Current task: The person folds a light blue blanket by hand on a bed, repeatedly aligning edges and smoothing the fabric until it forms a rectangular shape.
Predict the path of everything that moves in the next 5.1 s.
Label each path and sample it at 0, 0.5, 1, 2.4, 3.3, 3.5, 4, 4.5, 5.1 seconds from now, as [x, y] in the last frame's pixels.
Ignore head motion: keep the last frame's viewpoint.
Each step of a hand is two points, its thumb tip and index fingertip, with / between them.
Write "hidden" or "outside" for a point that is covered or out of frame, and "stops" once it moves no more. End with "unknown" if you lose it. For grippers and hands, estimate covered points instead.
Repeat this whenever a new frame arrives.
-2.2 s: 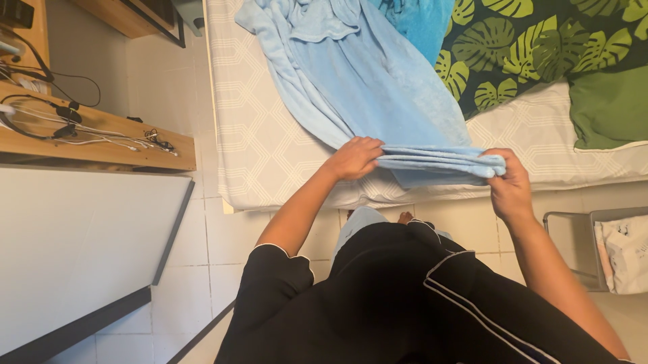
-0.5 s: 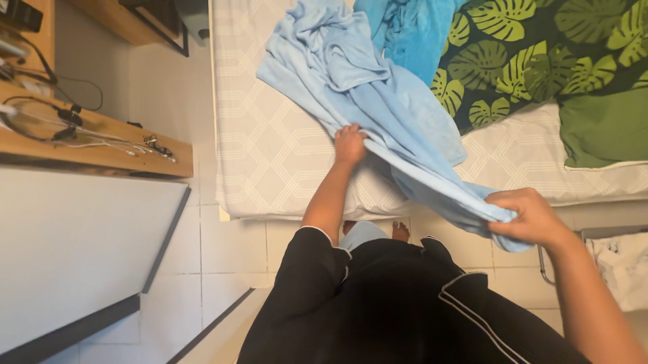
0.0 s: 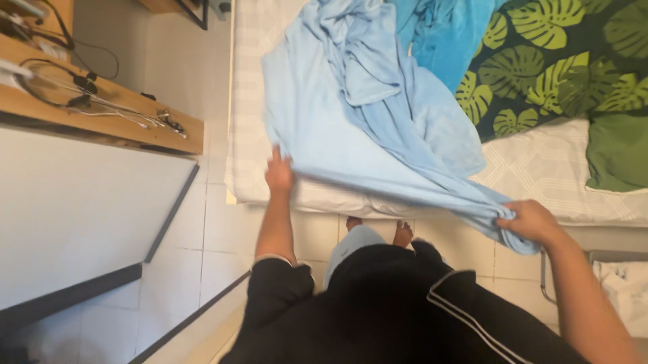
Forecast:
light blue fleece blanket: [370, 121] [359, 125] [368, 125] [369, 120] [369, 129] [368, 129] [371, 140] [365, 146] [360, 133]
left hand: [285, 161]/[285, 152] [283, 176]/[279, 166] [355, 143]/[350, 136] [380, 125]/[369, 132] [388, 149]/[376, 147] [397, 177]/[395, 179] [381, 144]/[385, 137] [304, 151]/[297, 142] [260, 134]/[259, 127]
right hand: [495, 226]/[493, 215] [457, 203]/[460, 194] [475, 249]/[474, 242] [470, 256]/[470, 251] [473, 252]/[471, 244] [473, 251]/[470, 242] [465, 260]/[458, 250] [468, 259]/[459, 245] [459, 226]/[454, 209]

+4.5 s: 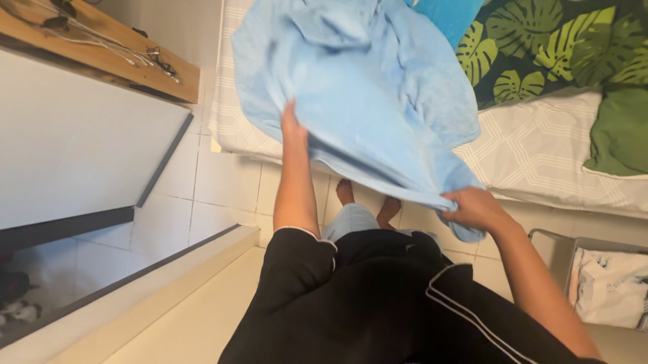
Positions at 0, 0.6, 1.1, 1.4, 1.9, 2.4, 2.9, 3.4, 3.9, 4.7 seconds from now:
light blue fleece blanket: [356, 96] [352, 80] [364, 99] [364, 94] [351, 86] [359, 83] [350, 78] [356, 84] [363, 85] [340, 74]
left hand: [294, 98]/[289, 90] [248, 74]/[249, 67] [333, 141]/[334, 142] [331, 138]/[324, 138] [275, 127]/[275, 129] [272, 86]/[285, 86] [239, 88]/[233, 83] [251, 109]/[253, 110] [212, 108]/[213, 109] [216, 83]/[214, 74]
right hand: [446, 218]/[439, 205] [443, 186]/[441, 169] [463, 207]/[463, 196] [464, 202]/[468, 190] [410, 169]/[418, 159] [384, 170]/[398, 160] [390, 169]/[402, 161] [389, 174]/[400, 164] [387, 170]/[397, 161] [373, 166]/[387, 155]

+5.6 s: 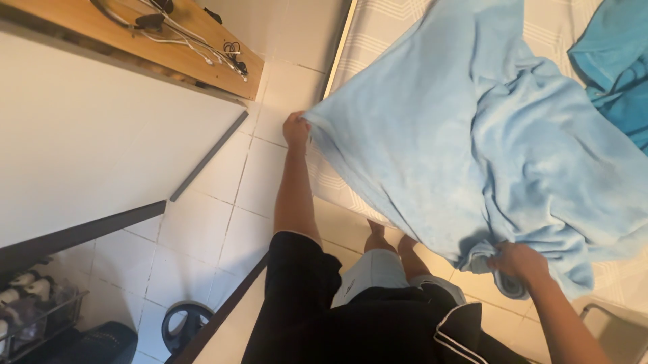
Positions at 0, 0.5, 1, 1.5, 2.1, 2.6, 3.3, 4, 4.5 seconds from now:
light blue fleece blanket: [481, 147] [489, 148] [509, 114] [477, 166] outside outside outside outside outside
left hand: [305, 117]/[306, 110] [328, 117]/[317, 121] [281, 87]/[279, 89] [220, 61]/[205, 64] outside outside outside [463, 185]/[475, 158] [409, 119]/[410, 104]
right hand: [490, 264]/[497, 247] [500, 262]/[509, 248] outside outside outside outside outside outside outside

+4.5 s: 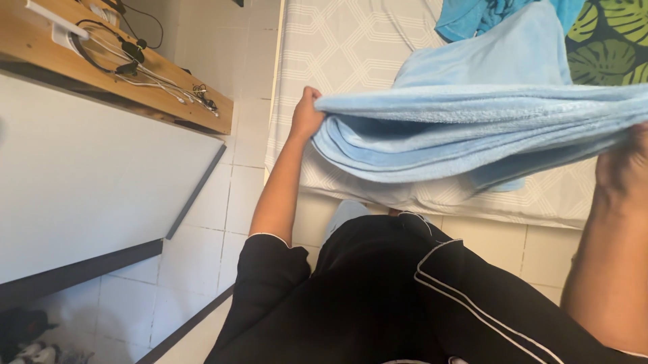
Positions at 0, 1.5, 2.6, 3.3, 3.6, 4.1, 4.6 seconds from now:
light blue fleece blanket: [481, 111] [477, 117] outside [368, 105] [366, 117] [372, 126] [373, 151]
left hand: [320, 108]/[317, 96] [335, 113]/[338, 112] outside [263, 174]/[260, 170] [267, 201]/[270, 192] [308, 173]/[290, 171] [298, 197]/[296, 194]
right hand: [624, 112]/[628, 92] [601, 143]/[619, 138] outside [468, 174]/[468, 157] [466, 213]/[456, 197] [430, 178]/[449, 176] [439, 210]/[441, 207]

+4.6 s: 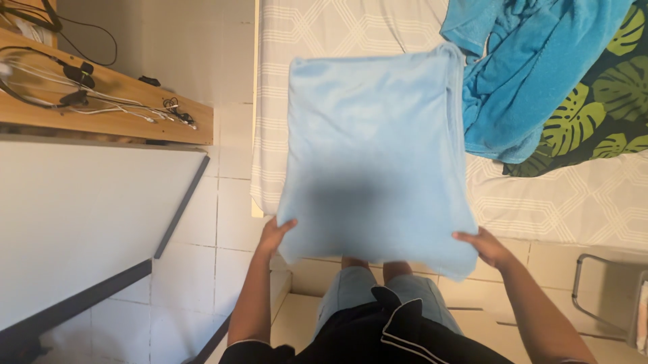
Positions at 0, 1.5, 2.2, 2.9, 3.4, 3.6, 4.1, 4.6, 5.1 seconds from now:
light blue fleece blanket: [377, 162] [355, 150] [366, 140] [369, 139] [377, 136] [386, 95] [365, 157] [366, 175] [369, 158]
left hand: [295, 219]/[292, 212] [285, 92]/[284, 79] [275, 66]/[265, 64] [290, 158]/[284, 160] [279, 128]/[276, 126] [244, 63]/[247, 57] [275, 208]/[273, 197] [280, 156]/[267, 150] [270, 104]/[260, 105]
right hand: [452, 230]/[453, 221] [413, 81]/[418, 73] [456, 37]/[464, 36] [447, 155]/[463, 155] [487, 119]/[478, 113] [552, 49]/[539, 35] [457, 219]/[451, 207] [448, 165]/[446, 165] [471, 107]/[477, 100]

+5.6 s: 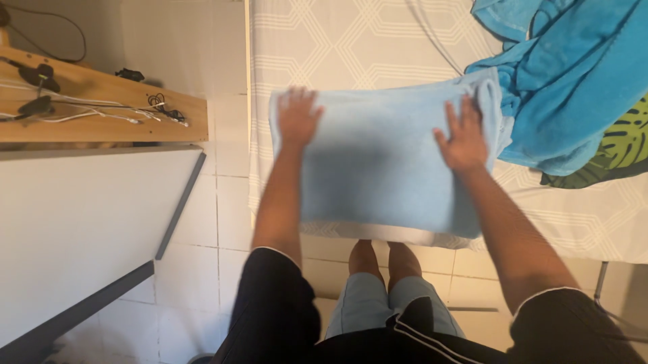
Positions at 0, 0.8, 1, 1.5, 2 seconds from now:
light blue fleece blanket: [387, 159] [388, 157] [388, 153] [389, 154] [405, 159]
left hand: [321, 110]/[314, 93] [276, 85]/[267, 81] [336, 135]/[332, 112] [306, 163]/[292, 139] [310, 143]/[308, 135]
right hand: [433, 130]/[446, 102] [507, 102]/[509, 109] [460, 153]/[484, 137] [448, 170]/[470, 144] [504, 178]/[499, 170]

